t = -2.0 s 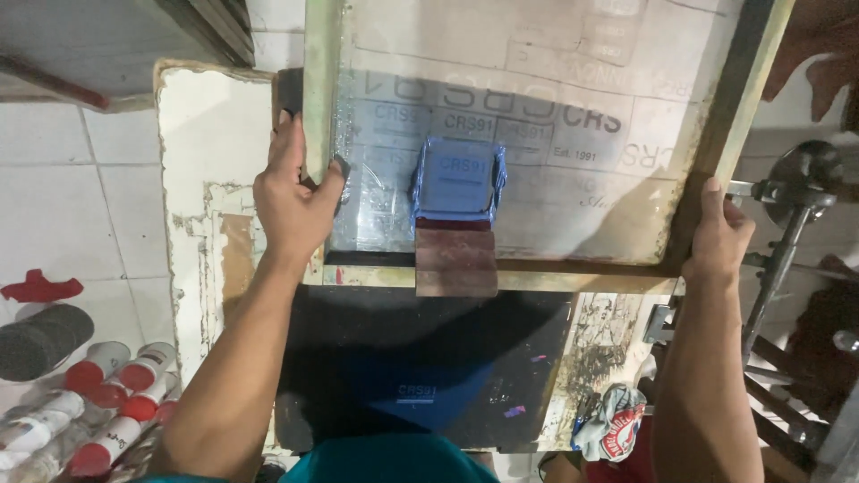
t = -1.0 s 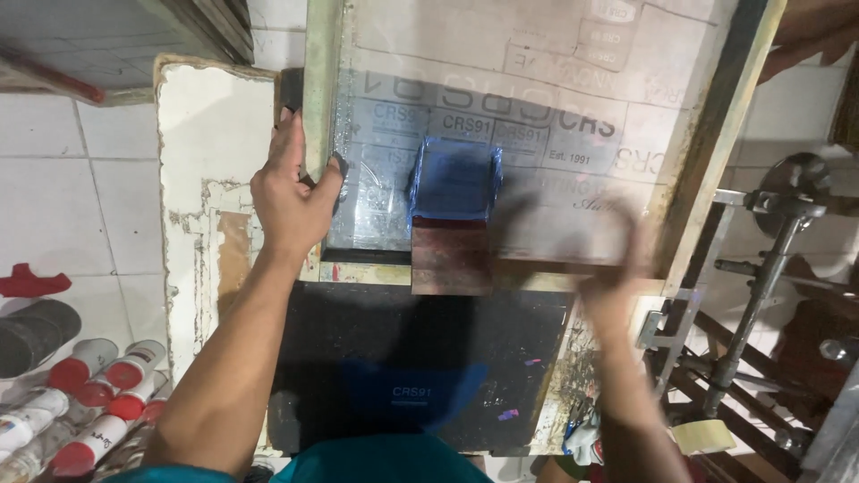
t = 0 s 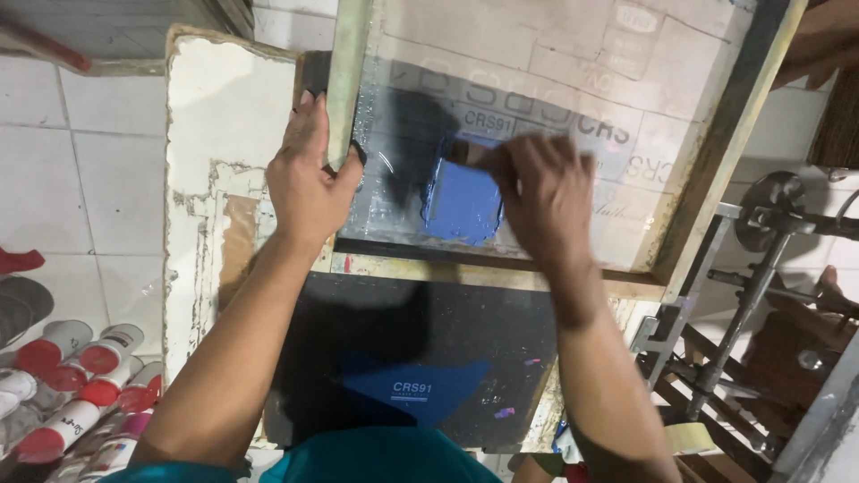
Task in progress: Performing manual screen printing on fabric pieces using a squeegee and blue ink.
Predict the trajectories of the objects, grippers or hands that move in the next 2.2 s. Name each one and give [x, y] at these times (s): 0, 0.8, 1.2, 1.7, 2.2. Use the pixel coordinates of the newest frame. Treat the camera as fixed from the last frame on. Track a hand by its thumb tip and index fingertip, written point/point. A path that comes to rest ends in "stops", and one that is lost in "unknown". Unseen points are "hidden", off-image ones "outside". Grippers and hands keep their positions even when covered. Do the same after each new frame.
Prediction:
small brown squeegee: [486, 156] [492, 163] [472, 227] [497, 158] [483, 179]
right hand: [498, 170]/[500, 163] [503, 173]/[499, 174] [485, 236]/[483, 229] [514, 171]/[509, 154] [489, 184]/[497, 177]

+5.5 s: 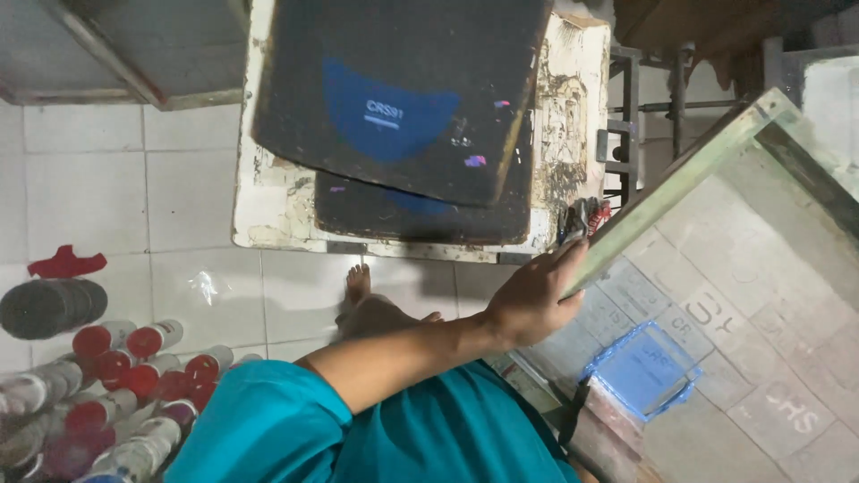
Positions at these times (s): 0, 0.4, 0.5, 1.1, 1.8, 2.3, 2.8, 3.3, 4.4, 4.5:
wooden screen printing frame: [738, 349] [703, 312] [698, 290] [545, 171] [467, 131] [460, 130] [463, 131] [456, 120] [437, 123] [436, 121]
small brown squeegee: [607, 429] [586, 400] [584, 383] [469, 285] [422, 236] [421, 234] [421, 234] [421, 234] [412, 183] [410, 201]
left hand: [576, 294]/[588, 244] [552, 272]/[559, 225] [545, 268]/[551, 221] [393, 208]/[380, 176] [339, 176]/[319, 142] [335, 181]/[317, 146] [337, 183]/[318, 151] [339, 174]/[317, 146] [329, 180]/[307, 149] [329, 181]/[308, 150]
right hand: [644, 452]/[642, 465] [731, 406]/[728, 433] [744, 385]/[741, 413] [650, 277]/[650, 284] [577, 205]/[587, 205] [577, 197]/[581, 202] [576, 204]/[585, 210] [468, 245]/[480, 198] [417, 188]/[411, 177] [418, 204]/[408, 190]

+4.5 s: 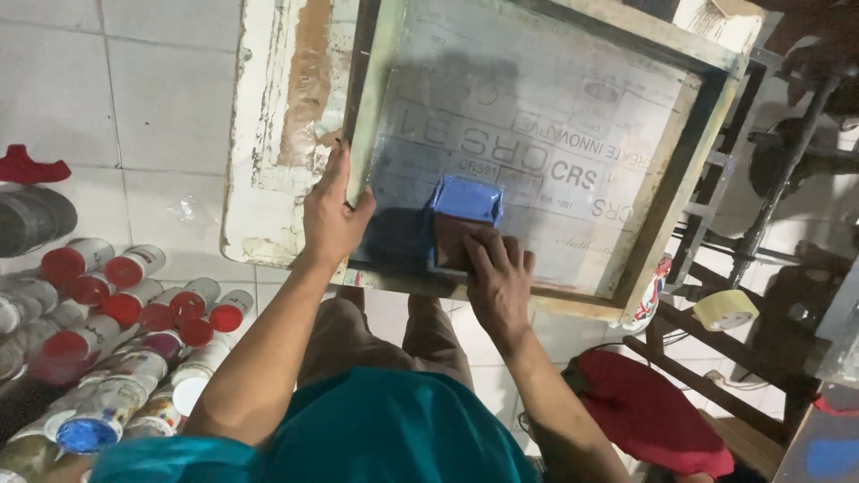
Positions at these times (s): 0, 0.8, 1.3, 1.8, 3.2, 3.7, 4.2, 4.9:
wooden screen printing frame: [526, 148] [528, 151] [530, 151] [530, 152] [723, 405] [701, 364] [724, 250] [583, 27]
small brown squeegee: [464, 241] [467, 242] [461, 266] [474, 222] [583, 458] [555, 421] [570, 332] [488, 173]
left hand: [371, 190]/[350, 146] [371, 188]/[350, 145] [369, 190]/[351, 145] [371, 189]/[352, 144] [567, 349]/[589, 308] [546, 305]/[567, 263] [552, 220]/[567, 170] [396, 62]/[374, 5]
right hand: [474, 253]/[467, 236] [475, 251]/[467, 236] [471, 277]/[461, 261] [481, 229]/[474, 215] unknown

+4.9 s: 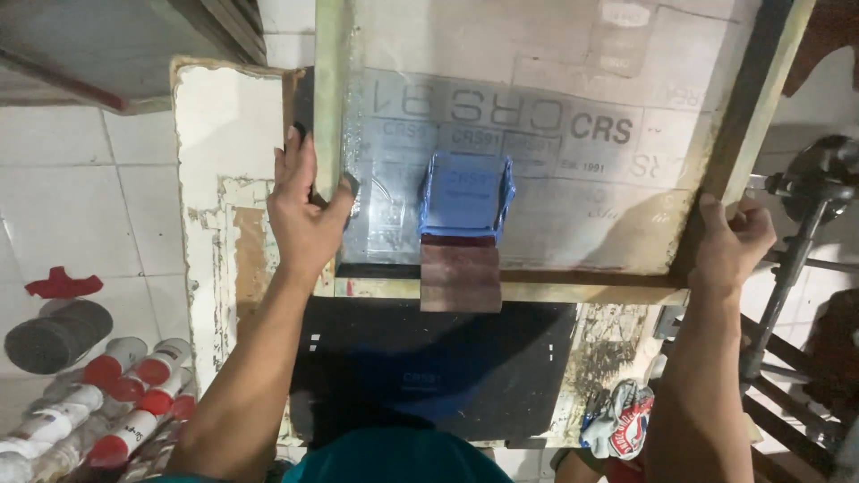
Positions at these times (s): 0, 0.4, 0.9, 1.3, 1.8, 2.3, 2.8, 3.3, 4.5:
wooden screen printing frame: [537, 107] [526, 97] [523, 93] stops
small brown squeegee: [460, 274] [454, 258] [454, 253] [454, 253] [459, 226] [474, 167] [479, 169] [474, 161] [463, 241]
left hand: [345, 180]/[309, 136] [335, 165]/[301, 120] [334, 161]/[301, 117] [335, 160]/[303, 116] [339, 161]/[309, 116] [344, 162]/[312, 114] [345, 162]/[314, 117] [347, 163]/[312, 117] [339, 163]/[314, 120]
right hand: [707, 196]/[731, 207] [700, 180]/[719, 186] [694, 177]/[714, 183] [693, 186]/[738, 160] [467, 242]/[459, 212] [483, 164]/[487, 172] [496, 187]/[484, 164] [489, 162]/[482, 165] [478, 246]/[465, 233]

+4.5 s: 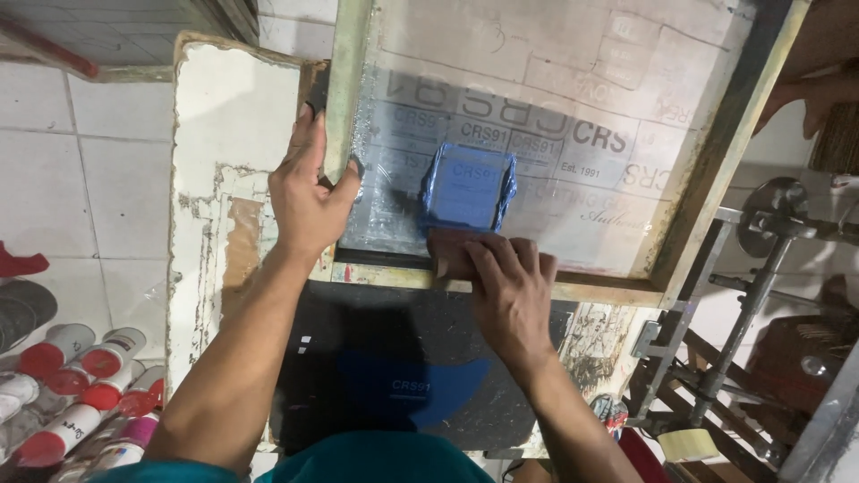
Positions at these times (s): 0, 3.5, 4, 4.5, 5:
wooden screen printing frame: [544, 114] outside [632, 470] [499, 281] [499, 265]
small brown squeegee: [464, 255] outside outside [422, 430] [429, 412]
left hand: [348, 167]/[327, 120] outside [438, 458]/[433, 420] [318, 346]/[291, 316] [325, 337]/[298, 305]

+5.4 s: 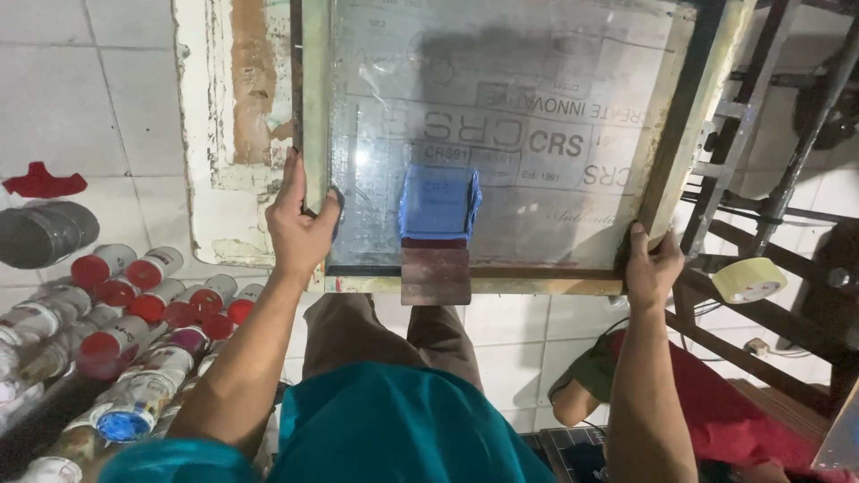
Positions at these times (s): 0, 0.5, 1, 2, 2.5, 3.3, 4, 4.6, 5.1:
wooden screen printing frame: [507, 121] [501, 127] [487, 132] [477, 126] [484, 130] [492, 126] [489, 130] [488, 144] [636, 287]
small brown squeegee: [435, 272] [435, 272] [429, 252] [431, 203] [432, 217] [432, 267] [431, 238] [417, 285] [509, 378]
left hand: [332, 194]/[300, 153] [331, 196]/[299, 157] [326, 197]/[291, 157] [323, 196]/[288, 155] [330, 195]/[290, 155] [327, 195]/[293, 155] [326, 193]/[293, 157] [316, 216]/[285, 176] [448, 288]/[438, 245]
right hand: [641, 224]/[642, 224] [501, 277]/[529, 233] [444, 261]/[434, 247] [444, 216]/[430, 205] [441, 223]/[433, 214] [448, 274]/[431, 259] [433, 244]/[429, 233] [623, 229]/[655, 212] [730, 395]/[722, 417]

